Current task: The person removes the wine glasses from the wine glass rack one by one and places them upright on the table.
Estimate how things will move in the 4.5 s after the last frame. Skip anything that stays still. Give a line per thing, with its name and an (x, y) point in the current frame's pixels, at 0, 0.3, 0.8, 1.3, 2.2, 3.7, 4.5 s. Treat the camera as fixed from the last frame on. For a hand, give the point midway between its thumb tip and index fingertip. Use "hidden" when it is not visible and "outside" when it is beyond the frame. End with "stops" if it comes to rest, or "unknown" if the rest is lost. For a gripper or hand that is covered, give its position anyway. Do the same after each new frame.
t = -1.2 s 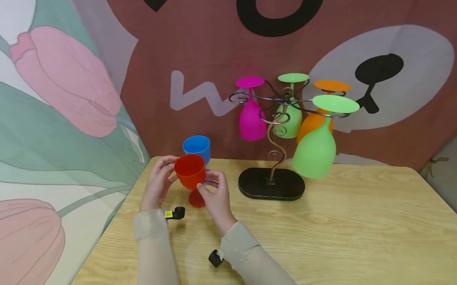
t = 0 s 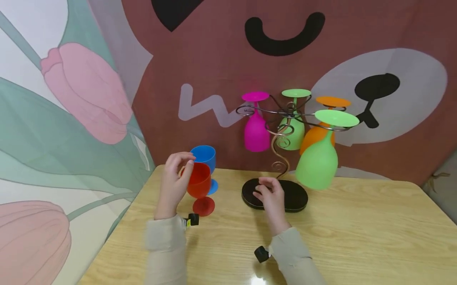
left hand: (195, 160) (208, 156) (251, 166) (282, 167) (306, 173) stops
right hand: (260, 183) (289, 182) (332, 182) (341, 168) stops

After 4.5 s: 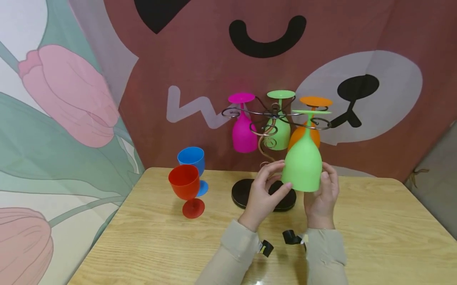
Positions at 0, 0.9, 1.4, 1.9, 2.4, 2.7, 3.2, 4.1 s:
green plastic wine glass: (303, 158) (305, 163) (305, 168) (305, 173) (300, 171) (302, 174) (296, 172) (282, 171)
left hand: (290, 174) (288, 172) (288, 175) (284, 178) (283, 178) (284, 177) (277, 172) (265, 162)
right hand: (324, 166) (320, 170) (319, 173) (316, 173) (318, 169) (321, 167) (316, 162) (305, 172)

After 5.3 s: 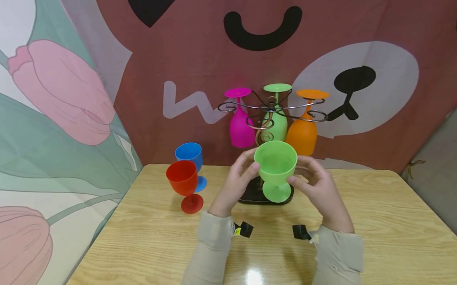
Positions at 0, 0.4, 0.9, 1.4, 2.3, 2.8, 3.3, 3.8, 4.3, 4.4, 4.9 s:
green plastic wine glass: (276, 168) (267, 172) (268, 174) (269, 173) (238, 186) (215, 187) (203, 195) (188, 202) (175, 209) (173, 210) (169, 214)
left hand: (262, 155) (257, 155) (254, 156) (251, 158) (226, 169) (207, 170) (195, 177) (182, 185) (173, 188) (171, 188) (168, 189)
right hand: (291, 168) (282, 171) (279, 171) (275, 172) (248, 181) (230, 183) (216, 189) (202, 198) (192, 205) (190, 207) (185, 212)

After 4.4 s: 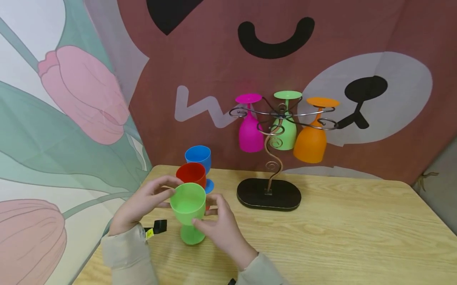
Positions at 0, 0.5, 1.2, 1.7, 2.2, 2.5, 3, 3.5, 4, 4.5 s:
green plastic wine glass: (189, 209) (184, 212) (184, 211) (184, 211) (185, 211) (175, 206) stops
left hand: (181, 189) (178, 189) (180, 186) (181, 185) (181, 181) (180, 173) (211, 163) (252, 139) (268, 134) (255, 129)
right hand: (199, 208) (194, 213) (195, 211) (196, 211) (200, 209) (218, 197) (284, 163) (344, 129) (335, 125) (321, 133)

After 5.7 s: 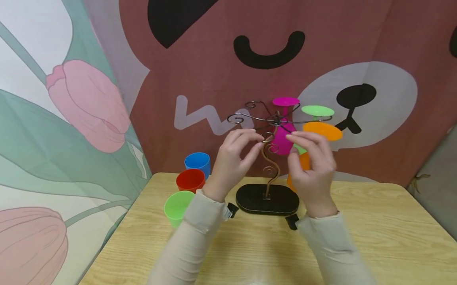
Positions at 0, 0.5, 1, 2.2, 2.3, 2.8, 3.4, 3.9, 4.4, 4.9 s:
orange plastic wine glass: (305, 162) (304, 169) (295, 168) (268, 170) (266, 171) (257, 167) stops
left hand: (264, 143) (258, 141) (248, 137) (246, 133) (245, 133) (242, 132) (243, 133) (245, 154) (248, 170) (248, 177)
right hand: (297, 140) (334, 141) (312, 143) (279, 145) (278, 146) (267, 146) (281, 161) (275, 174) (272, 176) (270, 177)

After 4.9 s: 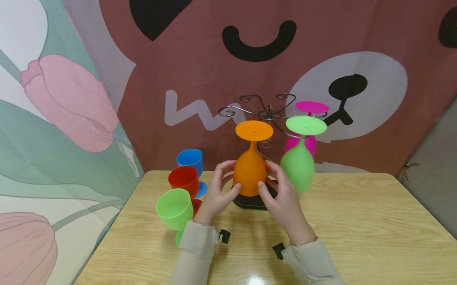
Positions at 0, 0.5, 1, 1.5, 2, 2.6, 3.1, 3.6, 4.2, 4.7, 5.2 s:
orange plastic wine glass: (251, 165) (251, 166) (250, 165) (249, 165) (252, 163) (258, 164) (259, 166) (258, 168) (251, 173) (256, 176) (255, 184)
left hand: (241, 173) (241, 174) (240, 174) (239, 172) (242, 169) (248, 170) (249, 173) (248, 177) (246, 182) (249, 185) (244, 179)
right hand: (263, 173) (263, 174) (263, 174) (261, 172) (266, 171) (271, 172) (272, 174) (270, 178) (264, 185) (271, 180) (276, 183)

